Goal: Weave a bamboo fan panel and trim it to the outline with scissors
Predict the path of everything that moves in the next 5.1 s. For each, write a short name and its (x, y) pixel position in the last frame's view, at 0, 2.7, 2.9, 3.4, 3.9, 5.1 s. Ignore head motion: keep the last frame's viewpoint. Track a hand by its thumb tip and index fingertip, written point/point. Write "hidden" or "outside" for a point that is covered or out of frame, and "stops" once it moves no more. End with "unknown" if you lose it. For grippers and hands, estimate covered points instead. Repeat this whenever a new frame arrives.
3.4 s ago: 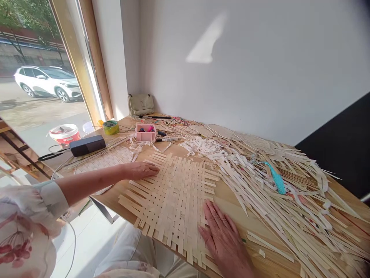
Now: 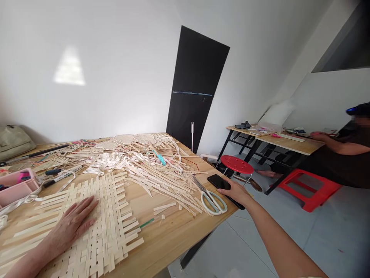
left hand: (94, 218)/(99, 202) (89, 217)/(98, 197) (92, 217)/(100, 200) (93, 221)/(99, 203) (86, 218)/(95, 208) (82, 218)/(95, 211)
right hand: (218, 187)/(220, 177) (178, 216)/(170, 223) (176, 214)/(171, 223) (176, 216)/(169, 220) (133, 204)/(129, 206) (144, 152)/(145, 154)

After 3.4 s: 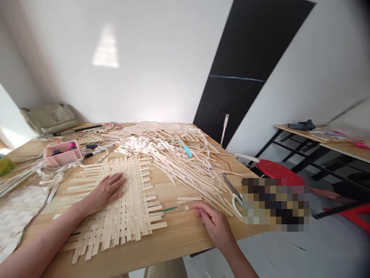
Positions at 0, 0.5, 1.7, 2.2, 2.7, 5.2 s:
left hand: (122, 192)/(127, 179) (118, 188)/(124, 182) (114, 188)/(125, 185) (116, 189)/(126, 187) (115, 189)/(126, 187) (102, 178)/(106, 176)
right hand: (202, 210)/(193, 211) (158, 186)/(154, 188) (171, 139)/(171, 142) (178, 140)/(180, 139) unknown

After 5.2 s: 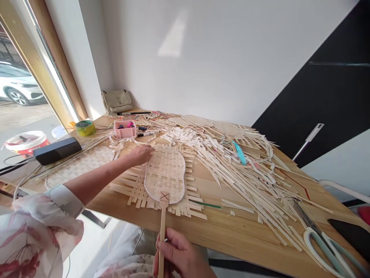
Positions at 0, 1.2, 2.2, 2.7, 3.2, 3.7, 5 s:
right hand: (159, 237)/(158, 246) (163, 241)/(162, 258) (167, 244)/(164, 263) (166, 244)/(162, 263) (177, 227)/(178, 239) (164, 224)/(157, 198) (199, 226)/(176, 199)

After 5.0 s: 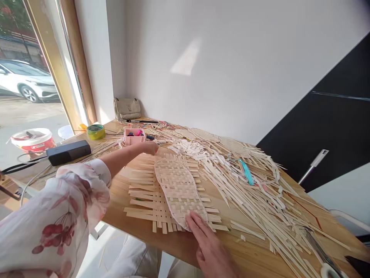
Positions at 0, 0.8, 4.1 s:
woven bamboo panel with loose strip ends: (168, 192) (162, 201) (165, 204)
finished woven fan with handle and red cross stitch: (178, 189) (196, 186) (171, 196)
left hand: (153, 155)/(155, 155) (133, 169)/(132, 169) (147, 177)/(149, 177)
right hand: (208, 250)/(183, 216) (244, 241)/(228, 219) unknown

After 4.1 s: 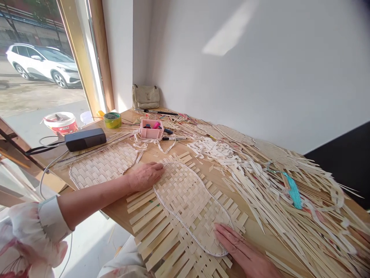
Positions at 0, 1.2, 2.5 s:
left hand: (161, 176)/(163, 175) (161, 171)/(164, 165) (161, 171)/(164, 166)

